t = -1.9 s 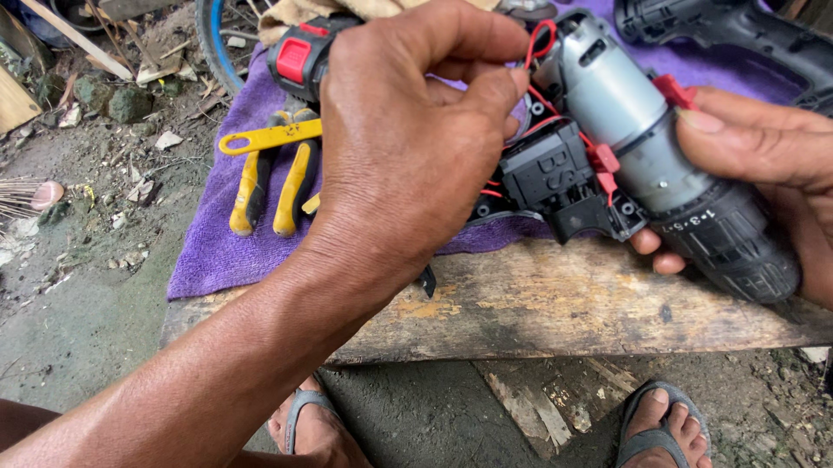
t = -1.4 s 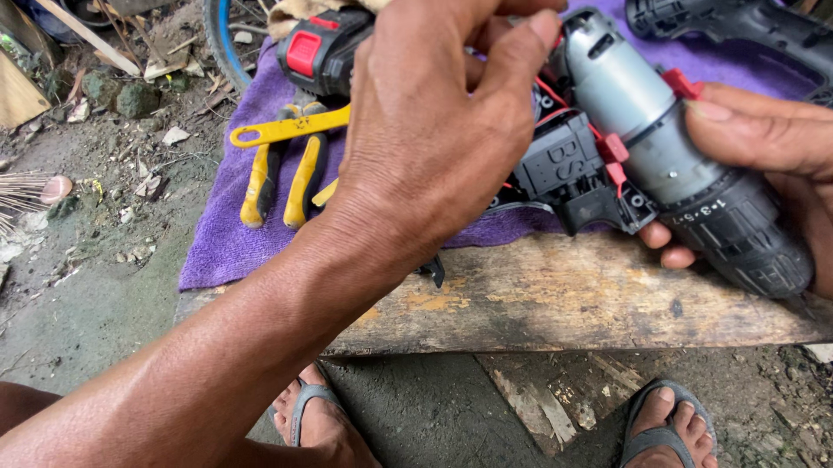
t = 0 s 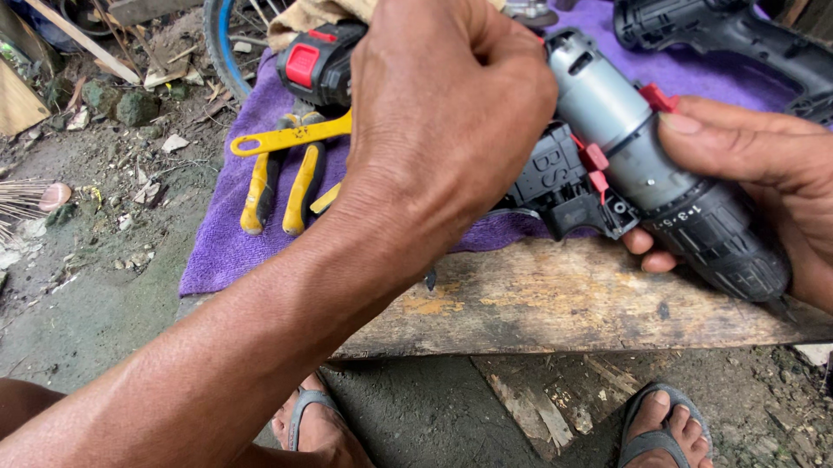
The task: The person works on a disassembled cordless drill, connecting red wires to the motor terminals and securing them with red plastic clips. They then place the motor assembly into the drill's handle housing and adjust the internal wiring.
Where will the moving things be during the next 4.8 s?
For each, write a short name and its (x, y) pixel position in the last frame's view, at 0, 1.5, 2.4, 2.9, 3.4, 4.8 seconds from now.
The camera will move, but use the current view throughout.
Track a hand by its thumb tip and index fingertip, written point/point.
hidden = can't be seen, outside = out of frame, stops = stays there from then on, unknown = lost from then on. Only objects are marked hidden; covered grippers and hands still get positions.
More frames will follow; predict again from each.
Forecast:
left hand: (510, 48)/(525, 68) (542, 54)/(517, 58) (518, 60)/(527, 73) (532, 23)/(539, 49) (517, 59)/(529, 57) (535, 91)/(530, 107)

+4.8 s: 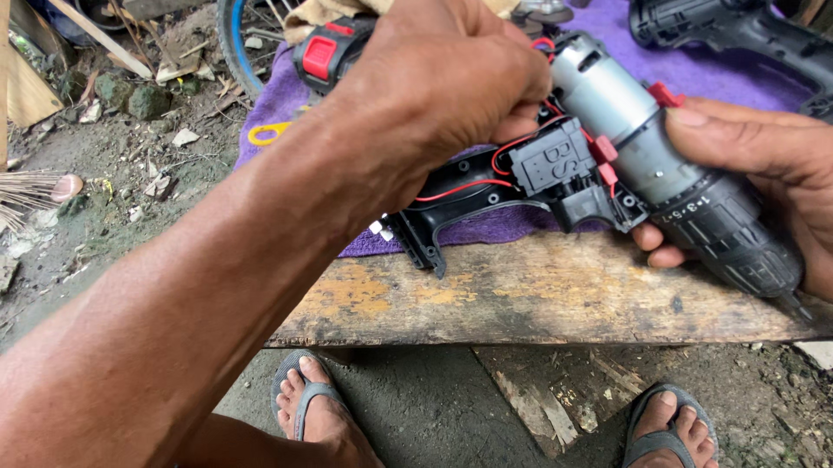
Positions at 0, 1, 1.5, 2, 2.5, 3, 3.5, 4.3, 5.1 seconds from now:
red motor wire: (543, 48) (538, 52) (532, 65) (532, 70) (532, 69) (528, 66) (526, 75) (533, 73) (536, 78)
left hand: (543, 89)/(538, 106) (533, 77)/(505, 116) (506, 82)/(502, 124) (536, 106)/(520, 129) (534, 100)/(520, 121) (530, 96)/(506, 59) (500, 78)/(492, 121) (528, 96)/(520, 127) (528, 98)/(519, 116)

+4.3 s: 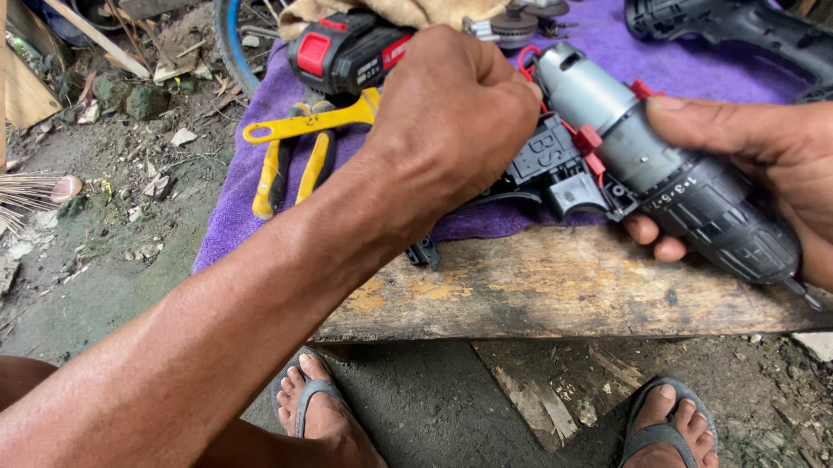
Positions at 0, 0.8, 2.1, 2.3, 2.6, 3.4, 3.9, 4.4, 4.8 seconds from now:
red motor wire: (525, 68) (528, 72) (527, 66) (523, 65) (521, 71) (531, 74) (532, 76) (537, 72) (541, 98)
left hand: (520, 90)/(513, 121) (520, 92)/(511, 111) (517, 85)/(511, 122) (521, 91)/(505, 123) (540, 97)/(501, 60) (528, 68)/(531, 43) (514, 72)/(511, 76) (520, 66)/(516, 63) (528, 57)/(524, 55)
right hand: (656, 112)/(610, 144) (659, 110)/(609, 140) (662, 108)/(613, 138) (665, 112)/(618, 142) (670, 108)/(615, 135) (668, 113)/(615, 154) (672, 111)/(616, 141) (674, 115)/(624, 136) (663, 114)/(624, 140)

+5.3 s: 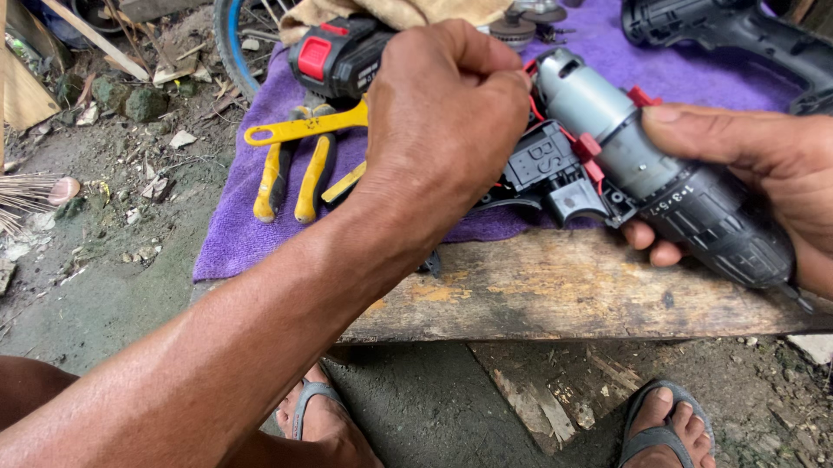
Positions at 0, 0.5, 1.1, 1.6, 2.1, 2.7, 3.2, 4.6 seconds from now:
opened cordless drill with silver motor: (618, 133) (617, 132) (625, 134) (629, 135) (641, 134) stops
red motor wire: (531, 81) (537, 113) (527, 73) (525, 73) (531, 65) stops
left hand: (512, 77)/(511, 74) (521, 61)/(510, 80) (509, 79)/(507, 89) (512, 79)/(498, 73) (513, 58)/(523, 49) (517, 78)/(520, 82) (526, 70)/(529, 78) (513, 96)/(503, 138)
right hand: (657, 121)/(619, 142) (660, 123)/(621, 143) (662, 122)/(619, 148) (675, 120)/(617, 148) (683, 118)/(636, 147) (690, 121)/(641, 144) (687, 120)/(640, 144) (677, 114)/(625, 145)

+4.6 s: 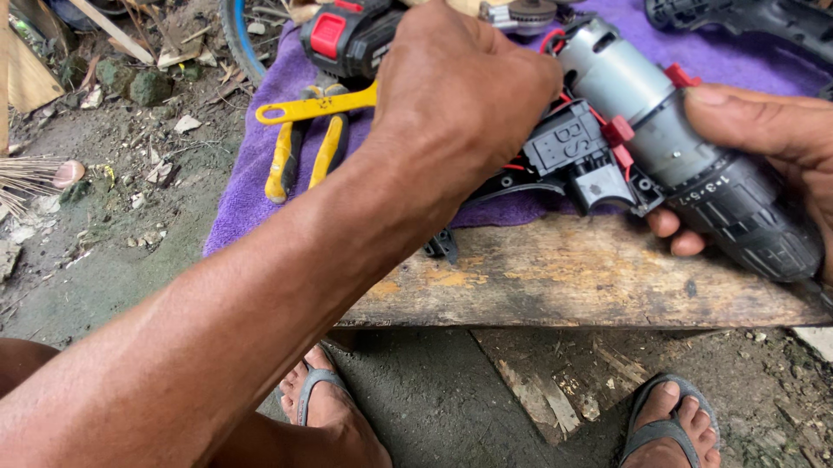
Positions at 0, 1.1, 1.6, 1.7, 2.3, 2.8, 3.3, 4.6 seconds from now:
left hand: (529, 75)/(517, 118) (571, 50)/(548, 87) (560, 53)/(542, 85) (561, 45)/(539, 78) (553, 75)/(518, 90) (533, 57)/(552, 30) (533, 49)/(553, 97) (560, 46)/(546, 80)

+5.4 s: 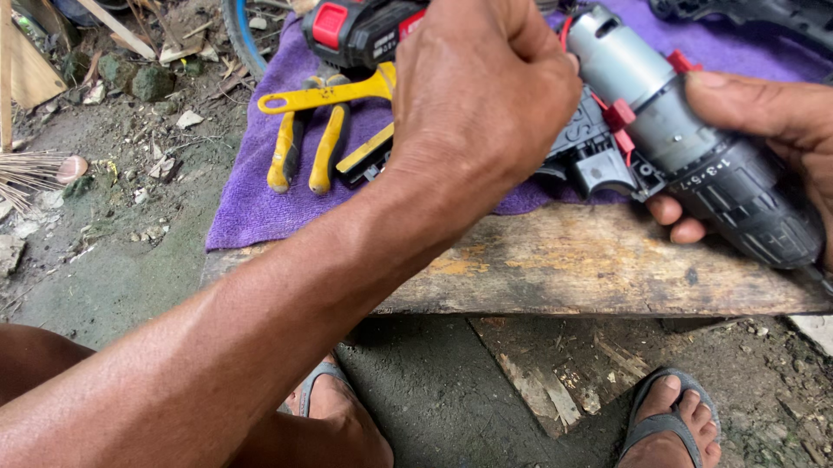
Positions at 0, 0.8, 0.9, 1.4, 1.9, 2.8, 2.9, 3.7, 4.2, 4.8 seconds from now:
red motor wire: (566, 36) (576, 49) (577, 43) (577, 41) (578, 42) (578, 47) (584, 47) (596, 44) stops
left hand: (560, 60)/(546, 72) (542, 56)/(575, 29) (547, 43)/(582, 11) (563, 47)/(588, 18) (563, 38)/(589, 27) (558, 54)/(554, 33) (584, 39)/(576, 17) (570, 31)/(549, 44) (571, 19)/(584, 3) (562, 17)/(570, 34)

